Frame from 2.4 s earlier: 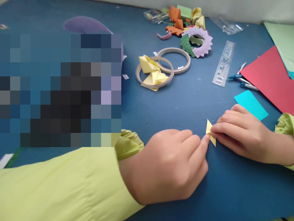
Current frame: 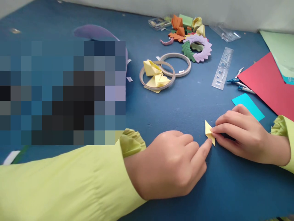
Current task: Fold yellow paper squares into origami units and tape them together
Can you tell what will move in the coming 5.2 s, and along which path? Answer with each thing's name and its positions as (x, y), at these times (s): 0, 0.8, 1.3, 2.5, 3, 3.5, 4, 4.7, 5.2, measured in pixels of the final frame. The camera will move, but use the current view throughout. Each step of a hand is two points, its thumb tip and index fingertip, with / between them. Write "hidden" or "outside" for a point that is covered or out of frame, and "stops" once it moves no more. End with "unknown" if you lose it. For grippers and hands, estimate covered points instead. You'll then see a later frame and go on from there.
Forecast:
folded yellow origami unit: (209, 132) (209, 131) (210, 131) (209, 132) (210, 134) (215, 136) (215, 135) (220, 136) (222, 149)
left hand: (204, 156)/(210, 145) (203, 151)/(202, 146) (205, 151)/(210, 140) (207, 153)/(208, 148) (201, 141)/(204, 138) (205, 131)/(210, 125) (205, 133)/(207, 132) (206, 138)/(212, 137) (214, 150)/(224, 162)
right hand: (215, 134)/(217, 135) (218, 153)/(216, 145) (220, 168)/(230, 169) (217, 134)/(209, 129) (216, 136)/(210, 135) (219, 135)/(220, 137) (217, 136)/(216, 137) (231, 138)/(219, 122) (233, 160)/(228, 168)

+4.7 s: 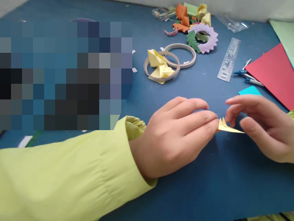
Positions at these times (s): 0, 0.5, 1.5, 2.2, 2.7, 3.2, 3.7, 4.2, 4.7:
folded yellow origami unit: (226, 127) (229, 139) (227, 139) (223, 127) (222, 127) (225, 130) (222, 135) (226, 138) (222, 140)
left hand: (212, 128)/(218, 128) (220, 140)/(231, 153) (217, 135)/(219, 158) (217, 135)/(220, 141) (215, 133)/(218, 141) (218, 139)/(217, 156) (214, 143)/(208, 162) (214, 143)/(208, 163) (214, 147)/(208, 166)
right hand: (239, 127)/(226, 111) (240, 150)/(235, 159) (235, 143)/(226, 146) (223, 133)/(224, 133) (223, 133)/(227, 136) (224, 136)/(223, 133) (223, 137)/(222, 136) (226, 134)/(227, 141) (225, 139)/(225, 147)

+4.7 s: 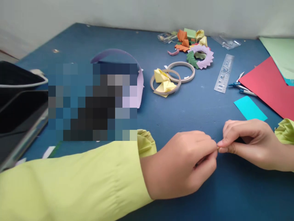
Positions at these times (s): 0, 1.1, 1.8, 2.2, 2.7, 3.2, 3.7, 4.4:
folded yellow origami unit: (218, 147) (201, 109) hidden hidden (178, 79) stops
yellow paper square: (161, 91) (161, 91) (161, 91) (162, 94) (213, 138) (211, 139) (210, 140) (211, 142)
left hand: (212, 153)/(207, 172) (191, 115)/(188, 125) (166, 99)/(154, 93) (166, 105)/(161, 101) (197, 151)/(203, 140) (201, 140)/(205, 141) (205, 158)/(208, 146) (206, 161)/(208, 149)
right hand: (222, 146)/(221, 153) (222, 131)/(212, 122) (223, 134)/(209, 129) (222, 135)/(210, 130) (226, 161)/(214, 151) (221, 156)/(214, 144) (221, 160)/(214, 145) (222, 162)/(214, 149)

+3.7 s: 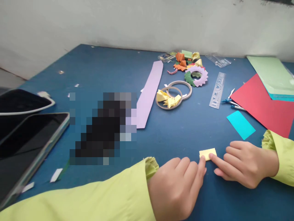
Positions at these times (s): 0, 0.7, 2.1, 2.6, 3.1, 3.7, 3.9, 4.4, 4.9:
yellow paper square: (208, 154) (208, 156) (212, 160) (210, 148) (210, 146) stops
left hand: (203, 172)/(206, 160) (205, 175)/(206, 163) (212, 147)/(226, 144) (208, 187)/(212, 172) (204, 167)/(209, 152) (203, 170)/(209, 156) (203, 171)/(210, 156) (204, 170)/(209, 156) (205, 169)/(208, 155)
right hand: (218, 172)/(212, 158) (218, 174)/(211, 162) (223, 165)/(217, 164) (218, 156)/(214, 152) (216, 154)/(215, 154) (219, 156)/(212, 149) (223, 170)/(216, 158) (223, 164)/(215, 158) (224, 153)/(223, 155)

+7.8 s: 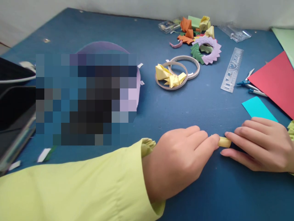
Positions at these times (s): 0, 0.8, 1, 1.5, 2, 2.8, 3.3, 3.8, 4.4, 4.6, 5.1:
yellow paper square: (224, 142) (226, 146) (227, 152) (216, 149) (216, 147) (216, 146) (218, 146) (217, 147) (221, 146) (223, 148) (220, 139)
left hand: (216, 144)/(214, 145) (217, 152)/(222, 154) (215, 148)/(222, 153) (213, 187)/(219, 183) unknown
right hand: (226, 151)/(229, 140) (236, 165)/(230, 155) (233, 171)/(235, 164) (228, 155)/(224, 154) (231, 162)/(228, 160) (228, 155)/(227, 155) (232, 171)/(221, 154) (236, 192)/(225, 160) (228, 159)/(226, 145) (230, 166)/(231, 157) (240, 156)/(228, 149)

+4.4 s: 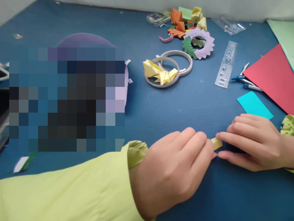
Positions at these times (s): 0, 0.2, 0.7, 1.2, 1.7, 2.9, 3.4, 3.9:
yellow paper square: (216, 144) (218, 147) (215, 137) (214, 136) (212, 135) stops
left hand: (213, 154)/(206, 154) (212, 169)/(211, 160) (203, 157)/(210, 146) (209, 168)/(219, 152) (207, 177)/(219, 156) (204, 162)/(206, 146) (208, 163)/(208, 144) (203, 166)/(203, 153)
right hand: (224, 157)/(221, 143) (226, 164)/(227, 155) (236, 153)/(223, 147) (224, 139)/(224, 141) (226, 147)/(220, 143) (226, 148)/(222, 146) (228, 150)/(219, 145) (228, 152)/(219, 146)

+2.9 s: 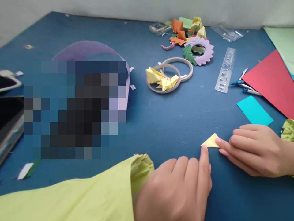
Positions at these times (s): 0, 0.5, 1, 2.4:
left hand: (206, 168)/(207, 151) (209, 168)/(209, 149) (204, 171)/(204, 158) (209, 168)/(209, 150)

